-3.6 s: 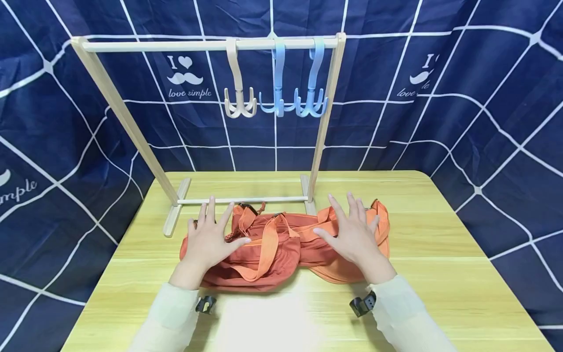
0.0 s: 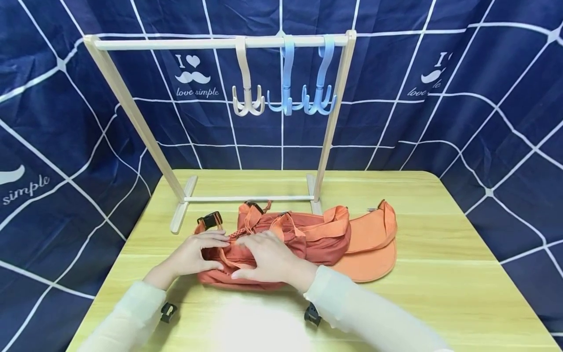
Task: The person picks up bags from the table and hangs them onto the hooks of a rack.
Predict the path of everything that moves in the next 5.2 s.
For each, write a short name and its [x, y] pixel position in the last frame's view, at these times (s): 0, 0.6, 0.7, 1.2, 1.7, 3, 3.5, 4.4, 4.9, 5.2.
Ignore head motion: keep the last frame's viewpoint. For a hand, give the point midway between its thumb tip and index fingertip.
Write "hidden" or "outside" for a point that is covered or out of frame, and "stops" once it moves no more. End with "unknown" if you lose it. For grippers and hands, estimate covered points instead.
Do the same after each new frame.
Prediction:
rust-red waist bag with orange strap: [239, 264] [240, 264] [241, 264] [241, 269] [242, 273] [249, 267] [254, 271] [252, 278] [255, 275] [255, 271]
left hand: [233, 258] [231, 261] [231, 261] [228, 262] [227, 259] [222, 233] [224, 217] [228, 188] [238, 171] [237, 163]
right hand: [241, 261] [240, 269] [241, 270] [244, 268] [244, 263] [244, 234] [247, 220] [258, 184] [262, 168] [262, 161]

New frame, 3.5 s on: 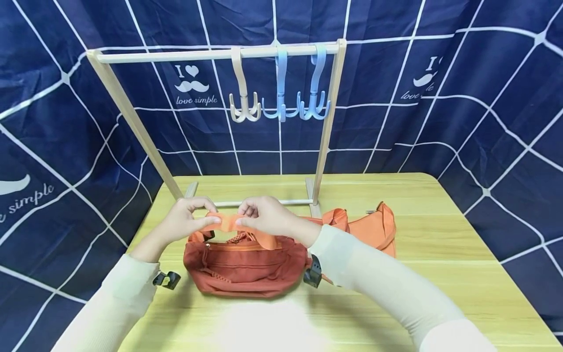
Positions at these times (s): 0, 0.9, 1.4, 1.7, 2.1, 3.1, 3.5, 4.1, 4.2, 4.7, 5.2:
rust-red waist bag with orange strap: [246, 264] [247, 266] [249, 263] [249, 259] [247, 251] [242, 234] [239, 223] [236, 219] [237, 218] stops
left hand: [223, 220] [226, 191] [235, 174] [235, 167] [230, 153] [225, 114] [225, 105] [231, 93] [231, 91] [233, 85] [237, 89]
right hand: [245, 222] [256, 188] [259, 172] [259, 164] [256, 152] [246, 120] [243, 113] [246, 107] [247, 106] [248, 103] [252, 106]

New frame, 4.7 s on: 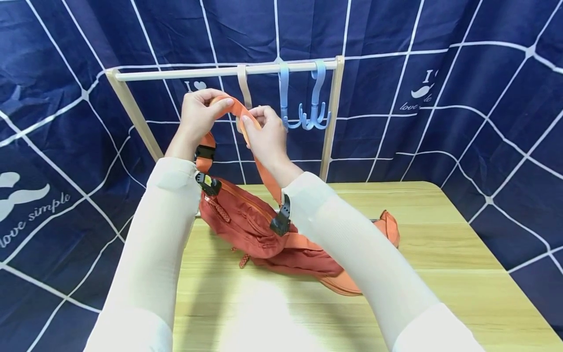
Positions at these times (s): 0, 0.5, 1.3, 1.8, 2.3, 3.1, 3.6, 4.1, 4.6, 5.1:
left hand: [239, 98] [242, 102] [244, 110] [240, 120] [236, 127] [227, 145] [232, 166] [250, 190] [270, 202] [297, 218]
right hand: [253, 114] [256, 117] [256, 125] [255, 134] [250, 144] [245, 165] [254, 181] [270, 193] [294, 194] [318, 198]

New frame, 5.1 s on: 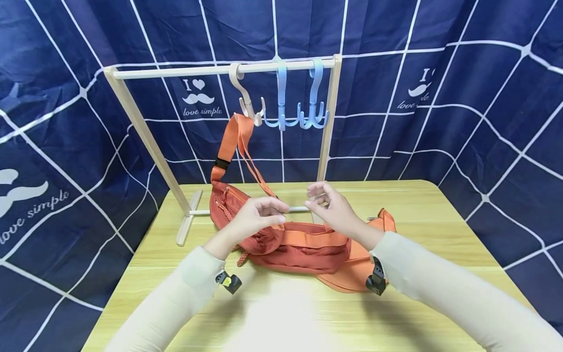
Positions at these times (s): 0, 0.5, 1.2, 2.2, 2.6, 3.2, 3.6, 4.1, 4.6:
rust-red waist bag with orange strap: [300, 249] [300, 249] [300, 249] [309, 254] stops
left hand: [295, 215] [319, 230] [328, 235] [321, 235] [319, 235] [321, 241] [321, 241] [327, 232] [329, 225]
right hand: [315, 196] [332, 204] [340, 220] [332, 235] [331, 238] [331, 239] [332, 236] [344, 222] [356, 211]

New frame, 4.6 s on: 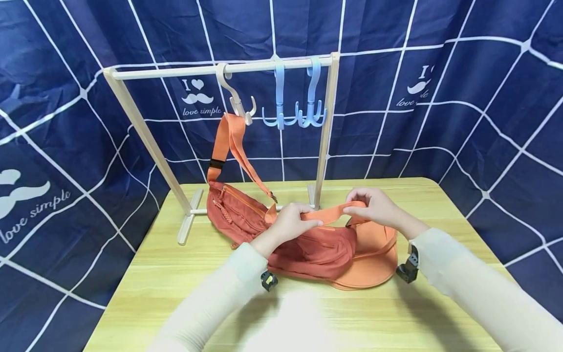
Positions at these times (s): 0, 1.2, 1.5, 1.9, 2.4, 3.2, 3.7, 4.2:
rust-red waist bag with orange strap: [311, 250] [337, 254] [346, 252] [350, 251] [358, 245] [363, 236] [368, 225] [363, 231]
left hand: [328, 223] [352, 197] [358, 185] [363, 176] [367, 166] [378, 154] [392, 131] [390, 115]
right hand: [356, 209] [386, 180] [386, 173] [389, 166] [391, 153] [400, 149] [410, 126] [403, 112]

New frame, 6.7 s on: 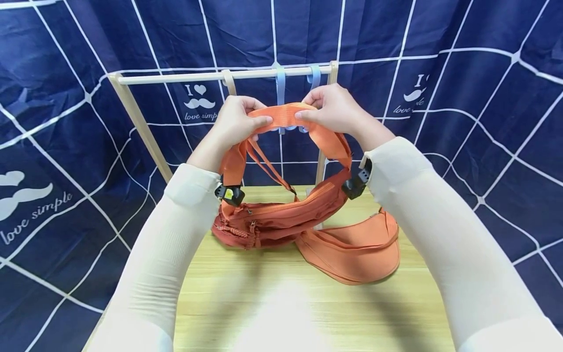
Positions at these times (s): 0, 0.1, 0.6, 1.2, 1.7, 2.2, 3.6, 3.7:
right hand: [306, 113] [306, 111] [303, 103] [304, 106] [305, 107] [304, 115] [299, 124] [299, 124]

